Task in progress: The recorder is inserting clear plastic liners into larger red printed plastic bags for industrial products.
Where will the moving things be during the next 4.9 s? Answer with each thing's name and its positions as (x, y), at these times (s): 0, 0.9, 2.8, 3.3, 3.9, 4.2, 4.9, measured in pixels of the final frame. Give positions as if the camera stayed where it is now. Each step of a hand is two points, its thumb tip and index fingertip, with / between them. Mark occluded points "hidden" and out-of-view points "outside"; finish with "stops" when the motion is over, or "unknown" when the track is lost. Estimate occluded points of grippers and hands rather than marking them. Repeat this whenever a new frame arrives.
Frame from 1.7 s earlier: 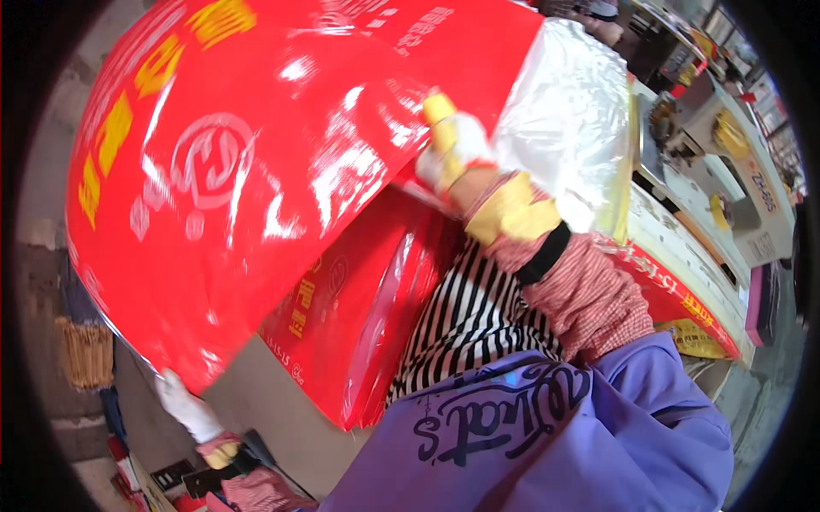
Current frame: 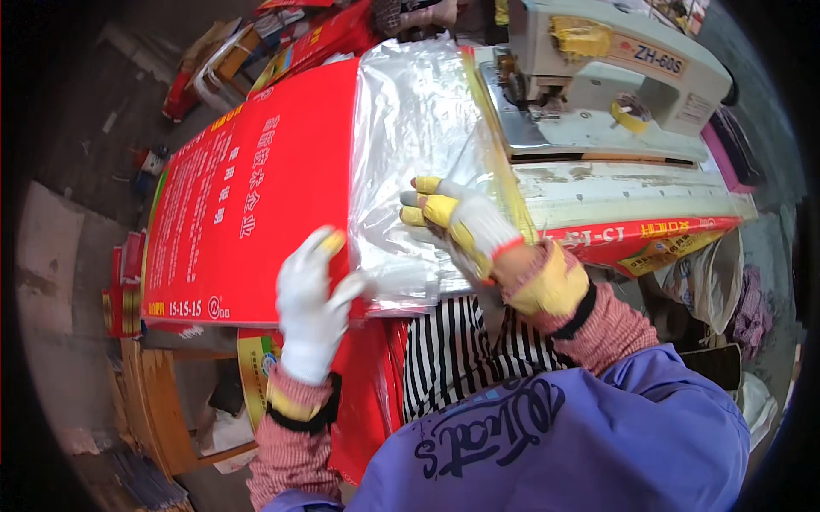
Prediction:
red printed bag with clear liner: (256, 205) (235, 201) (233, 193) (254, 200) (277, 223) (278, 209) (339, 246)
left hand: (352, 277)/(330, 243) (349, 245)/(344, 235) (286, 327)/(281, 323) (314, 168)/(313, 141) (341, 51)/(338, 53) outside/(302, 2) outside
right hand: (414, 220)/(408, 206) (355, 182)/(365, 191) (351, 120)/(350, 120) (291, 141)/(319, 123) (294, 223)/(285, 208) (353, 251)/(356, 251) (576, 208)/(582, 190)

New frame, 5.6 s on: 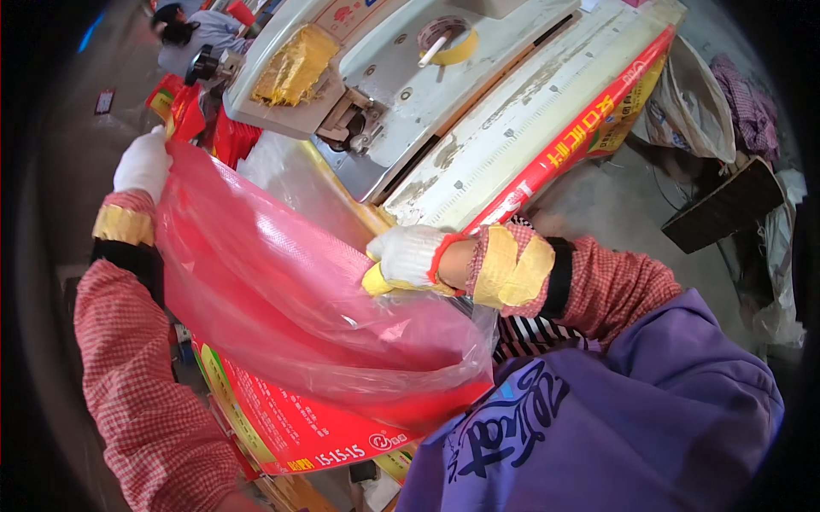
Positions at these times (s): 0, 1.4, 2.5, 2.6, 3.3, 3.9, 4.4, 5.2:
red printed bag with clear liner: (320, 365) (377, 368) (273, 229) (272, 233) (297, 249) (317, 280) (278, 253) (288, 269)
left hand: (161, 144)/(161, 145) (315, 176)/(322, 169) (407, 233)/(392, 197) (423, 237)/(404, 191) (399, 347)/(355, 337) (451, 436)/(443, 428) (431, 386)/(410, 373) (428, 406)/(420, 393)
right hand: (374, 287)/(383, 263) (514, 316)/(515, 307) (357, 187)/(347, 191) (353, 185)/(348, 188) (373, 171)/(380, 181) (426, 256)/(407, 257) (387, 219)/(391, 215) (365, 195)/(352, 181)

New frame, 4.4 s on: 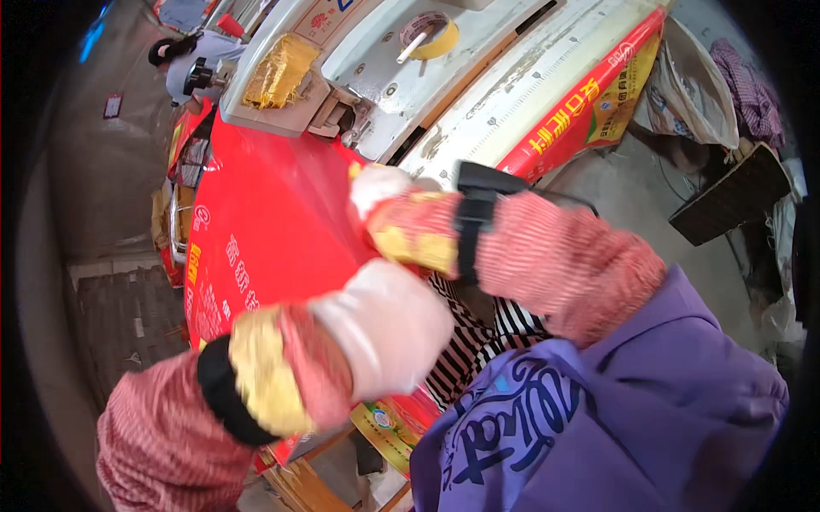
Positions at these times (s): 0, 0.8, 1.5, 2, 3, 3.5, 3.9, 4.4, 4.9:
red printed bag with clear liner: (275, 237) (283, 250) (273, 260) (279, 252) (263, 197) (270, 245) (290, 161) (290, 188) (266, 244)
left hand: (408, 363)/(389, 350) (406, 383)/(398, 370) (422, 346)/(404, 299) (435, 353)/(422, 331) (389, 309)/(352, 296) (357, 390)/(356, 388) (334, 331)/(300, 297) (421, 305)/(421, 291) (436, 344)/(422, 344)
right hand: (384, 207)/(389, 204) (360, 184)/(349, 171) (368, 194)/(367, 184) (383, 195)/(382, 180) (411, 199)/(392, 203) unknown

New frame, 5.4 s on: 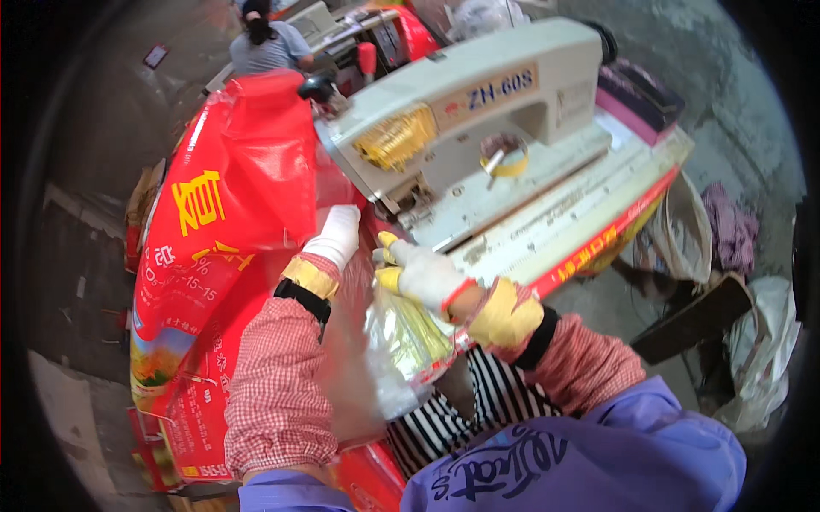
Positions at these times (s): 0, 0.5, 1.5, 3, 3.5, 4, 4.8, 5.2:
red printed bag with clear liner: (224, 230) (199, 277) outside (360, 510) (368, 498) (336, 504) stops
red printed bag with clear liner: (205, 410) (205, 410) (205, 410) (205, 410) (205, 410) (205, 410) (224, 397) (219, 389)
left hand: (363, 231)/(365, 231) (156, 427)/(140, 414) (235, 497)/(237, 488) outside outside (305, 421)/(291, 410) (306, 385)/(305, 388) (295, 356)/(296, 352)
right hand: (386, 274)/(385, 238) (309, 343)/(312, 331) (146, 215)/(119, 211) (399, 417)/(403, 412) (403, 404)/(404, 410) (361, 404)/(342, 393) (308, 328)/(319, 330) (289, 340)/(304, 337)

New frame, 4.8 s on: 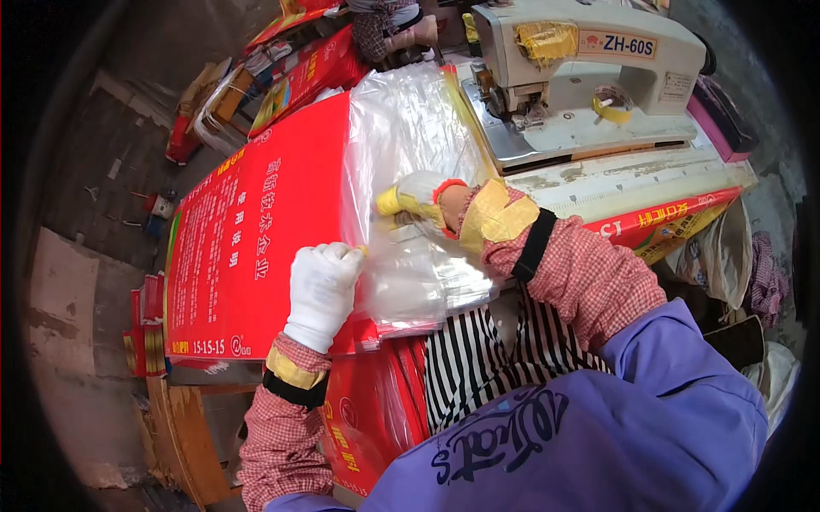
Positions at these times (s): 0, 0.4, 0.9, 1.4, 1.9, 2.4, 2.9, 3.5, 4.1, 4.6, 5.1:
red printed bag with clear liner: (263, 237) (261, 239) (249, 218) (270, 268) (281, 321) (277, 313) (299, 268) (309, 287) (340, 323) (397, 315) (409, 300)
left hand: (352, 262)/(351, 265) (348, 229)/(347, 227) (262, 226)/(259, 231) (366, 419)/(369, 417) (337, 133)/(340, 107) (321, 122)/(320, 121) outside outside/(362, 4) (398, 20)/(390, 21) (458, 119)/(466, 113) (460, 111)/(454, 102)
right hand: (369, 203)/(376, 212) (340, 217)/(355, 219) (342, 299)/(333, 279) (353, 131)/(346, 136) (299, 236)/(302, 195) (322, 256)/(294, 233) (444, 288)/(432, 280) (518, 216)/(509, 173) (450, 235)/(453, 235) (592, 285)/(581, 268) (574, 286)/(572, 280)

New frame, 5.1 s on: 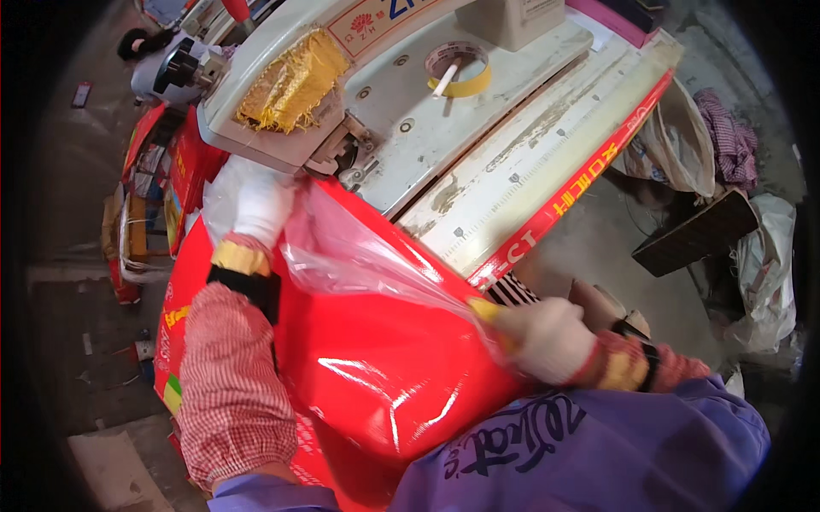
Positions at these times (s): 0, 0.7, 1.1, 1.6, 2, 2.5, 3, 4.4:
red printed bag with clear liner: (372, 358) (246, 270) (277, 302) (281, 333) (216, 295) (245, 314) (239, 281) (249, 325)
left hand: (292, 181)/(284, 171) (480, 397)/(482, 283) (373, 450)/(288, 446) (495, 462)/(476, 455) (394, 439)/(360, 421) (427, 465)/(421, 445) (224, 453)/(199, 425) (417, 456)/(396, 463)
right hand: (497, 335)/(493, 321) (341, 228)/(340, 221) (336, 219)/(331, 213) (406, 308)/(406, 300) (321, 273)/(321, 261) (352, 291)/(341, 280) (381, 235)/(374, 256) (354, 241)/(361, 248)

